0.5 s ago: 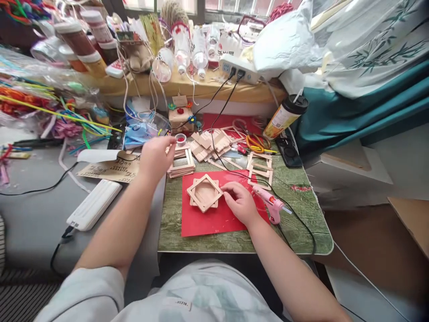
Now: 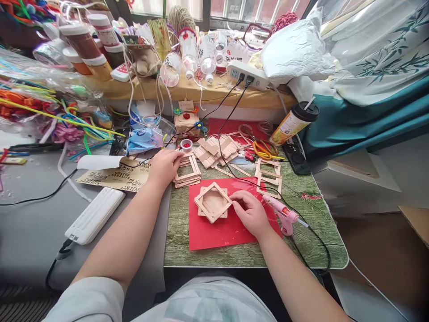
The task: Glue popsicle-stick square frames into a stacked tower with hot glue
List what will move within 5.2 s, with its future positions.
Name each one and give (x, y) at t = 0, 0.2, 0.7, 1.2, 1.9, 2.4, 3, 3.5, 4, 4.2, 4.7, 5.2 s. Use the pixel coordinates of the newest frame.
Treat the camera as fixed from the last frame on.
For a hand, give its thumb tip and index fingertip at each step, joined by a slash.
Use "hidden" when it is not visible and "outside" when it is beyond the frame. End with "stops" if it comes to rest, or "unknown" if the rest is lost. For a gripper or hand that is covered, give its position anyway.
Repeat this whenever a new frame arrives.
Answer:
popsicle-stick square frame: (186, 167) (185, 167) (209, 184) (218, 195) (214, 202) stops
left hand: (181, 157)/(184, 155) (178, 157)/(181, 154) (195, 176)/(195, 164) (204, 190)/(203, 177) (199, 217)/(210, 183) (200, 214)/(212, 185) (201, 214)/(211, 185) (203, 216)/(210, 188) (203, 214)/(210, 190) (202, 214)/(211, 189) (202, 214)/(211, 186) (202, 215)/(212, 185)
right hand: (234, 202)/(230, 199) (234, 202)/(230, 199) (232, 215)/(240, 192) (218, 216)/(232, 183) (224, 221)/(223, 195) (224, 219)/(223, 193) (224, 219)/(224, 190) stops

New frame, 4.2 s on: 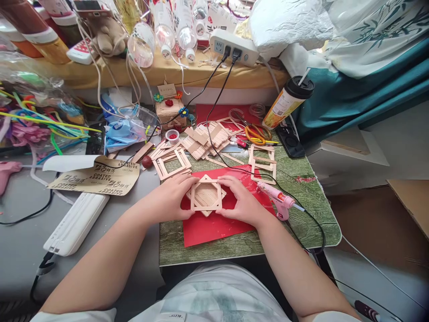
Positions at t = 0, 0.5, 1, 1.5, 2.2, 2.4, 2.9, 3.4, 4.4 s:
pink hot glue gun: (278, 198) (278, 198) (278, 198) (278, 198) (277, 197) (277, 196) (246, 205) (236, 200) (252, 192)
right hand: (218, 212)/(215, 182) (218, 212)/(216, 182) (218, 212)/(218, 181) (231, 226)/(234, 204) unknown

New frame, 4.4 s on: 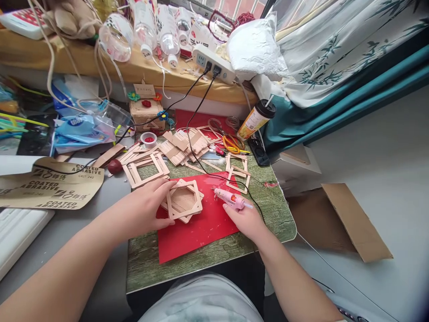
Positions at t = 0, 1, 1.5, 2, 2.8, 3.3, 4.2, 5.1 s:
pink hot glue gun: (231, 199) (238, 203) (252, 206) (239, 198) (208, 185) (209, 187) (207, 205) (204, 200)
right hand: (225, 206)/(218, 193) (233, 211)/(221, 199) (242, 213)/(239, 214) (227, 205)/(227, 205) (194, 193)/(198, 180) (195, 195)/(199, 182) (201, 208)/(208, 216) (199, 204)/(206, 211)

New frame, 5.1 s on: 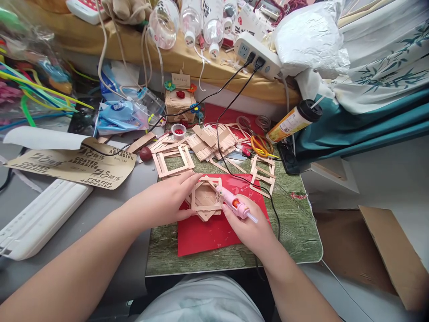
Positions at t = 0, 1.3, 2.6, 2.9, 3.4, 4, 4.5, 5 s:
pink hot glue gun: (234, 202) (234, 200) (236, 199) (234, 200) (230, 202) (231, 203) (229, 204) (253, 199)
right hand: (224, 204)/(230, 213) (223, 203)/(226, 210) (225, 203)/(227, 206) (224, 202)/(229, 210) (221, 204)/(233, 214) (221, 205)/(233, 215) (220, 206)/(234, 216) (238, 200)/(238, 200)

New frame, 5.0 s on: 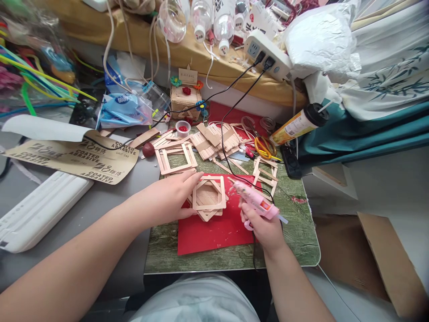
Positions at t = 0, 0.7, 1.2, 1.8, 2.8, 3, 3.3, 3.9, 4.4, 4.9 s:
pink hot glue gun: (257, 201) (268, 197) stops
left hand: (198, 209)/(203, 176) (195, 212)/(206, 177) (197, 212)/(208, 177) (195, 211)/(207, 178) (196, 212)/(205, 184) (197, 212)/(205, 184) (198, 214)/(205, 182) stops
right hand: (241, 201)/(241, 201) (265, 208)/(285, 192) (213, 222)/(225, 177) (214, 222)/(220, 181) (218, 220)/(220, 185) (217, 220)/(220, 185) (218, 221)/(221, 185) (218, 222)/(225, 182) (218, 219)/(226, 187) (217, 217)/(226, 185)

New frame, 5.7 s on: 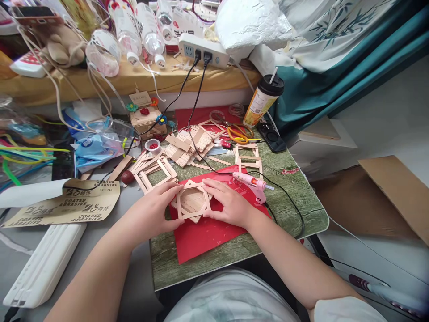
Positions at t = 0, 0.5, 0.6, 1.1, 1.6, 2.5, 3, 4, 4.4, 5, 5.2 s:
pink hot glue gun: (252, 184) (252, 184) (252, 184) (252, 184) (252, 184) (250, 184) (229, 229) (223, 226) stops
right hand: (204, 217)/(199, 186) (205, 216)/(198, 187) (205, 216)/(199, 186) (205, 220)/(201, 185) (205, 219)/(200, 189) (245, 190)/(245, 184) (224, 234)/(230, 238) (218, 230)/(231, 236) (219, 231)/(233, 234) (219, 231)/(228, 235) (220, 232)/(225, 234)

